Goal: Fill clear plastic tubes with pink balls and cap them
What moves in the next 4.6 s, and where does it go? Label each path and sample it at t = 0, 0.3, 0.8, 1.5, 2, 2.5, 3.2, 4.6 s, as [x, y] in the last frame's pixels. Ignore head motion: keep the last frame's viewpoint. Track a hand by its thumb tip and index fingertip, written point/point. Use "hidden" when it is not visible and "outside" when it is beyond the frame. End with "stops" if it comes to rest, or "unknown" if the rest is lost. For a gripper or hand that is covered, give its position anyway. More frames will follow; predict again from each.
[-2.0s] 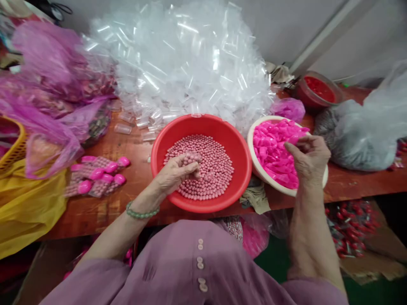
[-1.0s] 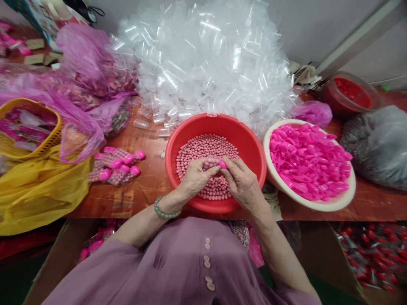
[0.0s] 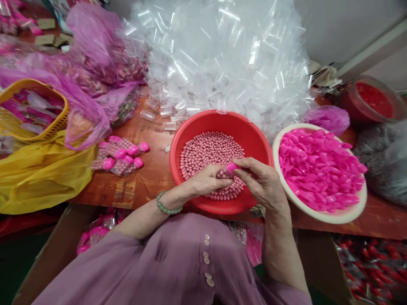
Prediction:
clear plastic tube with pink balls: [223, 174] [222, 174] [220, 182] [220, 187] [218, 188] [212, 194] [202, 187] hidden
pink plastic cap: [231, 168] [229, 169] [225, 169] [221, 176] [223, 175] [214, 181] [211, 182] [226, 199]
left hand: [242, 184]/[225, 183] [237, 186]/[222, 187] [225, 148]/[236, 179] [221, 162]/[224, 178] [213, 153]/[229, 188] [212, 169]/[216, 189] [212, 197]/[217, 190] [225, 201]/[226, 195]
right hand: [234, 171]/[230, 164] [227, 179]/[224, 162] [216, 185]/[221, 159] [212, 190]/[216, 165] [211, 194]/[218, 169] [206, 198]/[206, 174] [226, 186]/[205, 171] [221, 165]/[208, 170]

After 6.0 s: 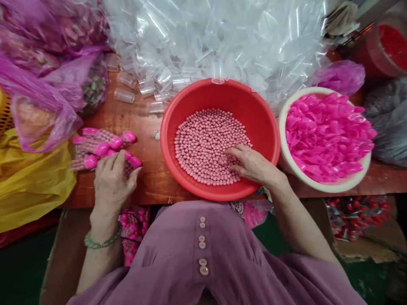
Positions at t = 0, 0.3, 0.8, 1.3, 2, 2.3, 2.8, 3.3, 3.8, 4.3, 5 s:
clear plastic tube with pink balls: [226, 159] [223, 157] [224, 159] [220, 154] [222, 153] [213, 151] [213, 157] [212, 155] [217, 158] [215, 156] [207, 149]
pink plastic cap: hidden hidden hidden hidden [297, 145] [243, 150] [238, 167] [235, 161] [233, 157] [231, 159] [221, 144]
left hand: [141, 166]/[132, 148] [199, 166]/[196, 141] [222, 164]/[231, 143] [229, 161]/[223, 156] [229, 170]/[228, 142] [231, 165]/[221, 144] [233, 174]/[223, 152] [234, 168]/[220, 155] [230, 166]/[230, 157] [205, 136]/[226, 153] [223, 155]/[221, 144]
right hand: [229, 165]/[223, 157] [221, 159]/[219, 156] [227, 166]/[222, 150] [295, 155]/[297, 156] [313, 136]/[313, 129] [255, 147]/[251, 138] [250, 165]/[244, 156] [239, 168]/[235, 160] [229, 161]/[226, 148] [235, 162]/[233, 153] [217, 148]/[220, 135]

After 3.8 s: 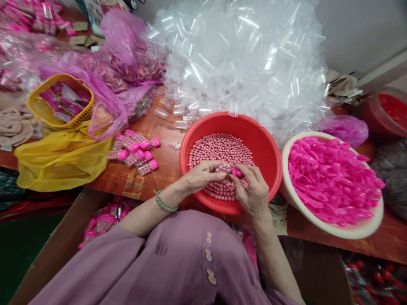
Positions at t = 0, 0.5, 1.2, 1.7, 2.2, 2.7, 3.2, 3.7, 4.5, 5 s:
clear plastic tube with pink balls: [223, 169] [222, 169] [217, 162] [224, 171] [225, 171] [220, 168] [218, 168] [221, 174] [214, 179] hidden
pink plastic cap: [237, 172] [235, 173] [229, 160] [235, 158] [235, 166] [226, 161] [224, 164] [222, 164] [215, 167] hidden
left hand: [233, 176]/[234, 171] [216, 151]/[231, 167] [229, 167]/[228, 160] [230, 172]/[233, 179] [230, 177]/[231, 176] [229, 172]/[232, 170] [229, 168]/[225, 177] [226, 169]/[224, 179] [215, 157]/[215, 167] [163, 150]/[160, 156]
right hand: [233, 175]/[232, 163] [237, 176]/[237, 168] [225, 162]/[228, 153] [236, 161]/[237, 149] [240, 169]/[232, 165] [229, 161]/[227, 155] [220, 176]/[222, 160] [213, 178]/[219, 155] [209, 179]/[212, 155] [233, 172]/[235, 163]

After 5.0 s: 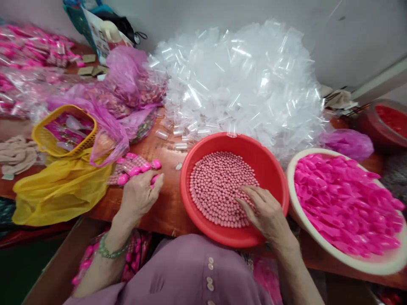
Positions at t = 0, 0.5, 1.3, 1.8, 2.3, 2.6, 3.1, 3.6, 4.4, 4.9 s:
clear plastic tube: [181, 146] [190, 157] [212, 186] hidden hidden hidden [218, 186] [217, 187] [222, 195] [222, 196]
right hand: [237, 198]/[238, 189] [237, 199]/[237, 194] [215, 201]/[215, 184] [246, 174]/[246, 176] [224, 177]/[222, 181] [215, 194]/[210, 191] [219, 197]/[215, 193] [225, 205]/[225, 184] [229, 209]/[235, 195] [225, 207]/[223, 187]

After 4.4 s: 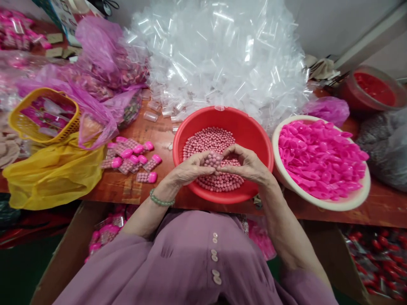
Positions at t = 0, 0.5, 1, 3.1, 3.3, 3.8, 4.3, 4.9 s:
clear plastic tube: [213, 160] [213, 161] [213, 160] [203, 147] [202, 148] [200, 151] [207, 155] [206, 148]
pink plastic cap: hidden hidden hidden hidden [331, 159] [242, 147] [233, 141] [227, 142]
left hand: [219, 172]/[221, 162] [209, 174]/[220, 162] [210, 175]/[218, 163] [200, 131]/[213, 141] [194, 123]/[214, 143] [208, 143]/[214, 150] [210, 137]/[217, 148] [221, 151]/[216, 150]
right hand: [220, 169]/[224, 159] [215, 169]/[213, 153] [211, 164]/[214, 157] [305, 166]/[304, 172] [333, 149]/[335, 158] [242, 149]/[238, 146] [232, 139]/[232, 138] [235, 134]/[235, 131]

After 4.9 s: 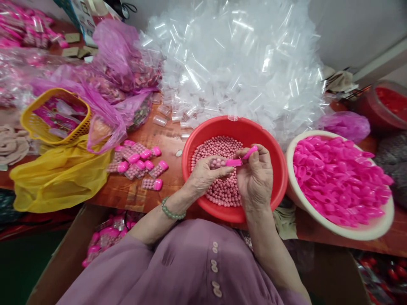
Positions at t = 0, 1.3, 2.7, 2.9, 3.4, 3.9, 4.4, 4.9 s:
clear plastic tube: [218, 163] [218, 173] [214, 172] [212, 173] [212, 169] [214, 175] [211, 175] [191, 171]
pink plastic cap: [242, 158] [226, 167] [214, 158] [213, 161] [214, 159] [214, 163] [215, 163] [198, 167]
left hand: [236, 168]/[229, 165] [238, 184]/[227, 178] [223, 173]/[224, 174] [221, 175]/[223, 178] [225, 169]/[222, 174] [225, 171]/[223, 180] [218, 149]/[224, 169] [196, 160]/[200, 175]
right hand: [253, 151]/[251, 147] [226, 168]/[224, 163] [206, 182]/[215, 152] [207, 180]/[211, 154] [212, 182]/[217, 154] [210, 179]/[216, 155] [207, 181]/[214, 155] [208, 180]/[206, 160]

